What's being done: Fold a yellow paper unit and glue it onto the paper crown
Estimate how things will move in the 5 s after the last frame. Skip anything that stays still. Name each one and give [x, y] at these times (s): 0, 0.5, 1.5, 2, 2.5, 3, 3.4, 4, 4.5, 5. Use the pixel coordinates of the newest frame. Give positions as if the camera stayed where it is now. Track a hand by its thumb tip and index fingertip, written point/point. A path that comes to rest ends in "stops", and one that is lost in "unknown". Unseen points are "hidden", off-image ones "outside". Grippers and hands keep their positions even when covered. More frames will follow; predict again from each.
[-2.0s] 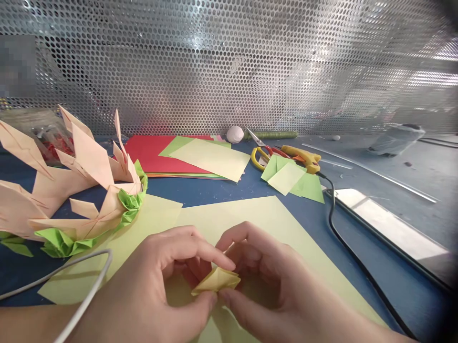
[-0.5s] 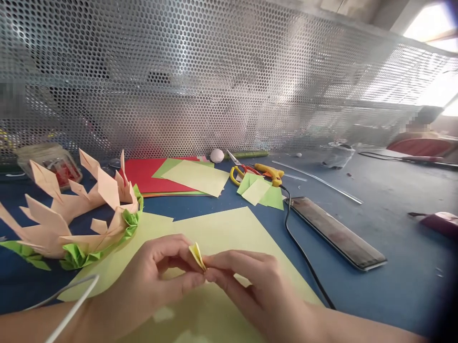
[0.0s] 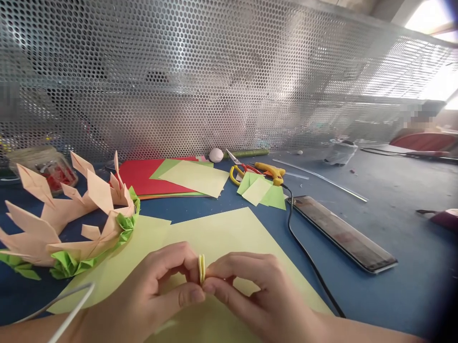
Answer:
small folded yellow paper unit: [202, 269] [203, 267] [203, 260] [200, 267] [199, 271] [204, 274] [204, 279] [207, 279] [204, 266] [202, 263]
left hand: [208, 285]/[190, 296] [202, 276]/[195, 293] [192, 269]/[200, 269] [206, 267]/[199, 261] [202, 275]/[185, 276] [208, 279]/[187, 276] [207, 282]/[186, 283] [200, 279]/[197, 286] [192, 266]/[205, 272] [199, 274]/[206, 265]
right hand: [201, 277]/[201, 296] [212, 275]/[206, 293] [204, 270]/[211, 274] [196, 272]/[209, 276] [194, 283]/[201, 260] [189, 307]/[205, 280] [188, 304]/[203, 284] [207, 291]/[208, 286] [215, 272]/[219, 281] [212, 272]/[216, 281]

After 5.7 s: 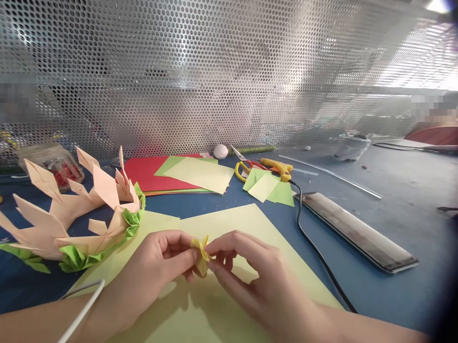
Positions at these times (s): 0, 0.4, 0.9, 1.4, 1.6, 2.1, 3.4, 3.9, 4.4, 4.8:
small folded yellow paper unit: [202, 254] [201, 253] [200, 251] [203, 259] [203, 257] [202, 254] [209, 265] [206, 257] [208, 257] [206, 281]
left hand: [206, 257]/[206, 260] [213, 252]/[214, 249] [207, 249]/[206, 242] [207, 256]/[212, 251] [208, 258]/[211, 257] [206, 250]/[204, 226] [209, 257]/[208, 274] [211, 245]/[208, 254] [214, 253]/[227, 248] [210, 257]/[204, 300]
right hand: [214, 260]/[204, 260] [214, 255]/[201, 260] [213, 257]/[197, 257] [201, 272]/[205, 268] [209, 257]/[210, 266] [214, 255]/[206, 265] [221, 260]/[213, 269] [218, 262]/[208, 268] [218, 254]/[211, 263] [222, 285]/[208, 288]

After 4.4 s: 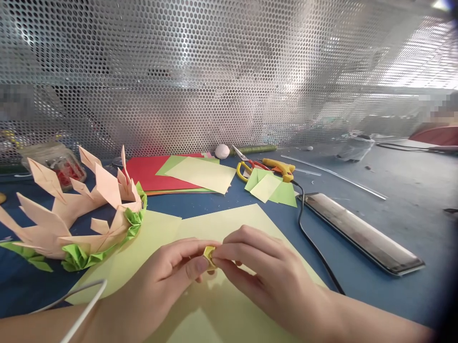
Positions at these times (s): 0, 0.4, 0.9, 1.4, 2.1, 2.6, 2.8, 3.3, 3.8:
small folded yellow paper unit: [210, 257] [208, 282] [203, 278] [209, 259] [208, 261] [209, 263] stops
left hand: [216, 254]/[229, 249] [213, 257]/[206, 301] [220, 255]/[197, 277] [217, 263]/[228, 252] [206, 256]/[218, 250] [205, 259]/[223, 256] [208, 261]/[220, 277] [215, 263]/[230, 261] [216, 262]/[233, 260]
right hand: [221, 255]/[213, 264] [224, 286]/[210, 289] [218, 278]/[208, 287] [222, 251]/[216, 265] [223, 269]/[216, 278] [227, 275]/[216, 279] [232, 275]/[217, 280] [236, 273]/[217, 284] [231, 272]/[216, 286]

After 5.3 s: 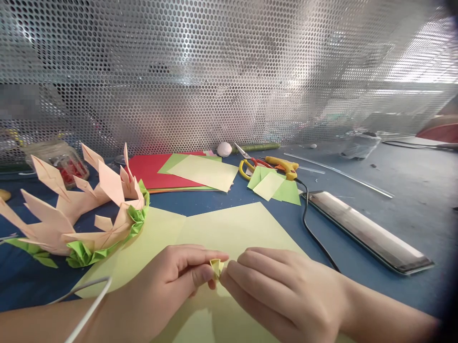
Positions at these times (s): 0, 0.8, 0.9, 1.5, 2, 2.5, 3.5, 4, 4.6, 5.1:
small folded yellow paper unit: [217, 268] [217, 270] [217, 270] [217, 271] [218, 273] [219, 274] [219, 276] [219, 278] [219, 270] [217, 270]
left hand: [225, 265]/[241, 272] [220, 264]/[224, 292] [220, 262]/[224, 291] [220, 267]/[220, 299] [221, 267]/[227, 294] [222, 269]/[231, 293] [224, 267]/[231, 293] [223, 275]/[227, 297] [220, 278]/[223, 266] [221, 268]/[217, 239]
right hand: [238, 281]/[223, 292] [238, 284]/[224, 296] [237, 284]/[220, 292] [236, 290]/[220, 290] [237, 300]/[220, 296] [237, 299]/[221, 298] [238, 300]/[225, 301] [240, 312]/[228, 307] [226, 308]/[223, 265] [220, 268]/[204, 258]

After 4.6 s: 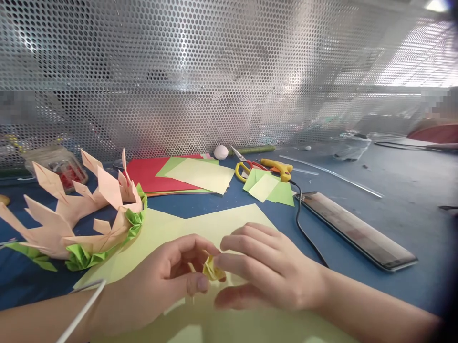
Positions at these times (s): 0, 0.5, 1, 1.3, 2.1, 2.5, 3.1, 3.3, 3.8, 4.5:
small folded yellow paper unit: [213, 270] [211, 270] [218, 252] [224, 244] [225, 247] [225, 249] [227, 260] [224, 254] [218, 251] [213, 242]
peach paper crown with green leaves: [79, 215] [79, 215] [79, 215] [69, 214] [92, 187] [169, 187] [180, 194] stops
left hand: [215, 277]/[218, 266] [215, 268]/[212, 240] [193, 238]/[196, 208] [143, 192]/[134, 175] [91, 222]/[139, 200] [144, 217]/[196, 201] [231, 272]/[227, 247] [225, 253]/[217, 250] [220, 242]/[208, 251] [219, 253]/[208, 239]
right hand: [218, 304]/[217, 265] [214, 268]/[199, 258] [217, 258]/[215, 248] [215, 257]/[225, 242] [212, 265]/[217, 245] [210, 263]/[218, 247] [213, 284]/[233, 273] [213, 285]/[230, 266] [214, 262]/[210, 247] [220, 247]/[206, 233]

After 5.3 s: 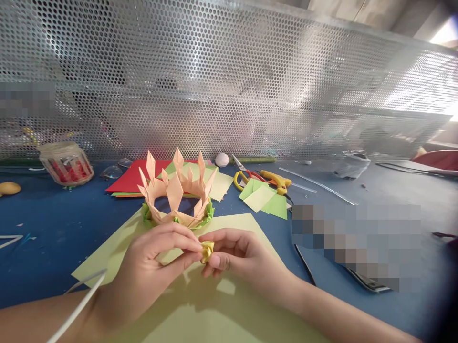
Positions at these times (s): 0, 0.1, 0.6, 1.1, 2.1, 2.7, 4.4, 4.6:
small folded yellow paper unit: [207, 252] [207, 253] [206, 278] [205, 276] [210, 264] [204, 265] [195, 269] [193, 266]
yellow hot glue gun: [278, 180] [278, 180] [278, 180] [278, 180] [278, 180] [278, 180] hidden [286, 154]
left hand: [195, 249]/[201, 256] [194, 249]/[202, 259] [186, 276]/[218, 278] [184, 280]/[213, 284] [205, 257]/[204, 269] [205, 255]/[200, 259] [194, 263]/[199, 253] [192, 260]/[197, 254]
right hand: [204, 260]/[194, 244] [205, 261]/[193, 250] [208, 267]/[204, 291] [205, 273]/[192, 285] [209, 277]/[199, 252] [215, 270]/[188, 254] unknown

